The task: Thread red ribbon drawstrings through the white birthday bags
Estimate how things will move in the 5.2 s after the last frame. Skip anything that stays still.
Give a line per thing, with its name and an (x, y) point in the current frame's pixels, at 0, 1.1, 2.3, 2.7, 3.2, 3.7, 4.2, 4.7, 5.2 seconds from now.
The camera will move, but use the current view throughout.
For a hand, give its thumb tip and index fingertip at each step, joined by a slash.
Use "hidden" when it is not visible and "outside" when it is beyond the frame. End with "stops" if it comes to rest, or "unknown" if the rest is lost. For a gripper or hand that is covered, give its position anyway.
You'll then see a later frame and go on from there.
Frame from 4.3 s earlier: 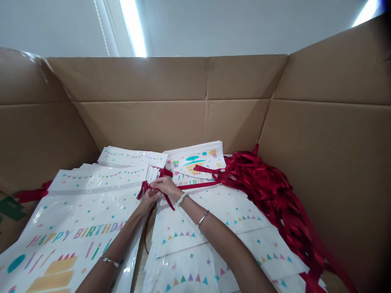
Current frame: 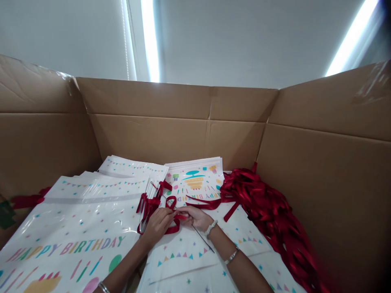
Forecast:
red satin ribbon: (172, 216) (167, 224) (152, 224) stops
thin metal threading rod: (194, 227) (183, 217) (183, 232) stops
left hand: (172, 217)/(176, 214) (160, 201)/(157, 209) (137, 197)/(134, 206) (136, 197)/(135, 206) (136, 196)/(135, 206) (135, 196)/(134, 206) (135, 196)/(134, 206) (135, 195)/(132, 205) (137, 197)/(133, 189)
right hand: (175, 210)/(183, 212) (178, 209)/(177, 213) (172, 221)/(173, 224) (172, 223)/(172, 227) (172, 222)/(172, 227) (172, 223)/(172, 228) (172, 224)/(172, 228) (171, 224)/(171, 229) (171, 225)/(171, 234)

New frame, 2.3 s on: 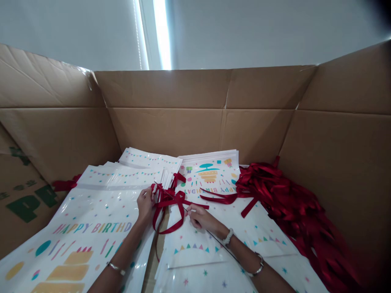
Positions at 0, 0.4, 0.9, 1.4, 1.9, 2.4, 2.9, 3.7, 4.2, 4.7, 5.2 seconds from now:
red satin ribbon: (168, 213) (168, 214) (168, 213) (168, 213) (168, 214) (168, 214) (168, 214) (168, 214) (167, 214) (166, 215) (150, 211)
thin metal threading rod: (199, 223) (198, 223) (198, 223) (198, 223) (198, 224) (197, 224) (196, 224) (193, 223) (189, 219) (185, 217) (160, 218)
left hand: (153, 186)/(151, 195) (153, 186)/(152, 195) (153, 186)/(152, 195) (152, 186)/(151, 195) (152, 186)/(150, 195) (151, 185)/(149, 194) (153, 186)/(150, 179) (149, 184)/(151, 186) (148, 183)/(149, 186) (146, 181)/(147, 178) unknown
right hand: (187, 212)/(188, 215) (187, 213)/(188, 217) (188, 213)/(188, 218) (187, 214)/(188, 218) (187, 215)/(188, 218) (186, 214)/(186, 220) (187, 216)/(187, 224) (186, 216)/(186, 224) (184, 215)/(184, 223) (182, 213)/(180, 222) (191, 204)/(186, 209)

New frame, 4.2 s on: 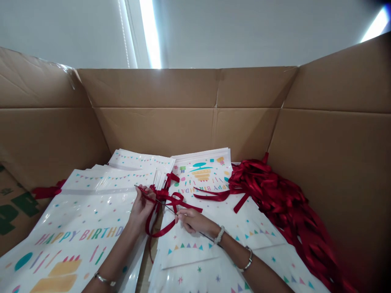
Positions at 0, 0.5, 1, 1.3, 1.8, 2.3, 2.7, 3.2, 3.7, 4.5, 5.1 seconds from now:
red satin ribbon: (161, 215) (159, 216) (142, 214) (129, 211) (122, 221) stops
thin metal threading rod: (182, 219) (179, 217) (152, 219) (131, 221) (129, 221) (120, 230) (113, 237) (111, 239) (110, 239) (108, 242) (108, 242)
white birthday bag: (213, 226) (213, 226) (213, 226) (214, 224) (214, 220) stops
left hand: (139, 185)/(141, 188) (137, 183)/(139, 179) unknown
right hand: (177, 215)/(178, 223) (175, 213)/(173, 223) (185, 203)/(180, 209) (200, 198)/(198, 199) (210, 229)/(211, 215) (216, 214)/(215, 210) (179, 220)/(186, 214) (184, 220)/(184, 217) (185, 216)/(183, 218) (183, 215)/(179, 214) (182, 215)/(181, 219)

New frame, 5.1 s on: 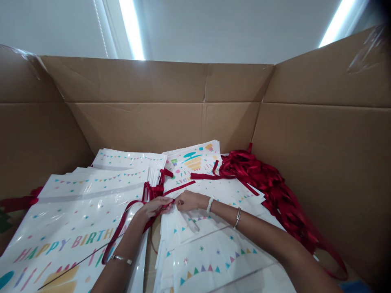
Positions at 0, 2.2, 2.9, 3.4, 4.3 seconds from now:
left hand: (172, 201)/(169, 206) (173, 200)/(169, 206) (174, 205)/(169, 213) stops

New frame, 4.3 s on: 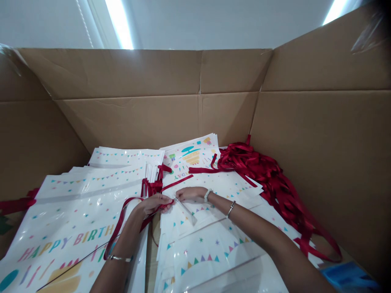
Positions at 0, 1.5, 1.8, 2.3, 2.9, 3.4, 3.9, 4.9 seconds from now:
red satin ribbon: (120, 219) (112, 218) (108, 218) (108, 218) (108, 218) (108, 218) (107, 219) (103, 223)
thin metal threading rod: (106, 243) (95, 235) stops

